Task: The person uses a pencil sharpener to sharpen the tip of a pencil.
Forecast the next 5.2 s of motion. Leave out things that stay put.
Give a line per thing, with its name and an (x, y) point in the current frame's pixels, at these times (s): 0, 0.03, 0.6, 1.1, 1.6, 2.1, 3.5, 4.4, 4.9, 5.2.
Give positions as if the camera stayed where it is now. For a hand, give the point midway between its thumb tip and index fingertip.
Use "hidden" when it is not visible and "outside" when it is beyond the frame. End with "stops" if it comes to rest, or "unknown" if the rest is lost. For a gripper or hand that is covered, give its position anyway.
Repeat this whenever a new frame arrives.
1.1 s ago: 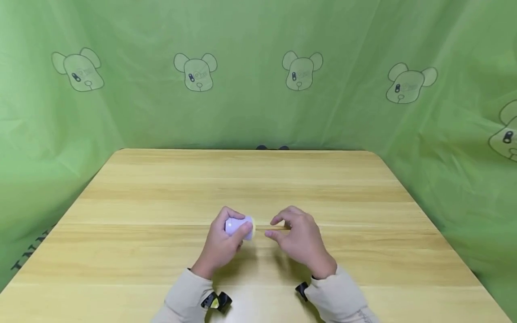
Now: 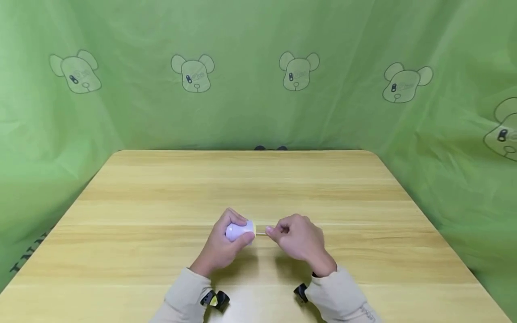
purple pencil sharpener with yellow lid: (241, 231) (241, 231) (232, 224) (237, 226) (239, 228) (231, 223) (225, 222) (231, 222) (227, 223) (237, 229)
yellow wooden pencil: (284, 233) (284, 233) (278, 219) (280, 222) (280, 230) (278, 219) (273, 219) (278, 219) (275, 224) (281, 227)
left hand: (260, 227) (259, 227) (253, 216) (257, 219) (261, 224) (252, 214) (246, 211) (251, 214) (250, 220) (260, 232)
right hand: (282, 233) (281, 233) (275, 222) (275, 224) (275, 230) (277, 221) (281, 217) (286, 219) (283, 228) (285, 229)

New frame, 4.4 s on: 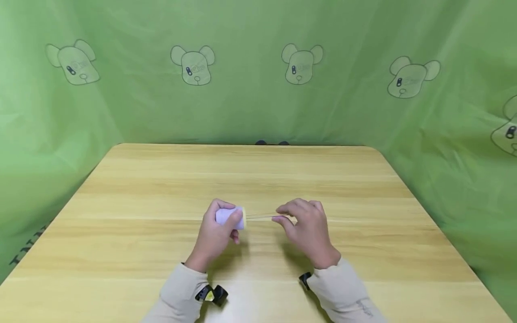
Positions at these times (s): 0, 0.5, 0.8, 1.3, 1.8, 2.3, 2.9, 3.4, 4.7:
purple pencil sharpener with yellow lid: (231, 218) (227, 220) (238, 225) (238, 230) (226, 221) (228, 221) (230, 220) (229, 213) (231, 225)
yellow wooden pencil: (279, 216) (276, 221) (282, 224) (280, 225) (293, 218) (293, 217) (298, 213) (312, 215) (317, 236)
left hand: (252, 210) (251, 217) (260, 229) (265, 228) (254, 222) (254, 220) (251, 217) (244, 214) (245, 220)
right hand: (287, 216) (284, 225) (286, 226) (273, 227) (290, 221) (293, 217) (306, 210) (320, 205) (326, 223)

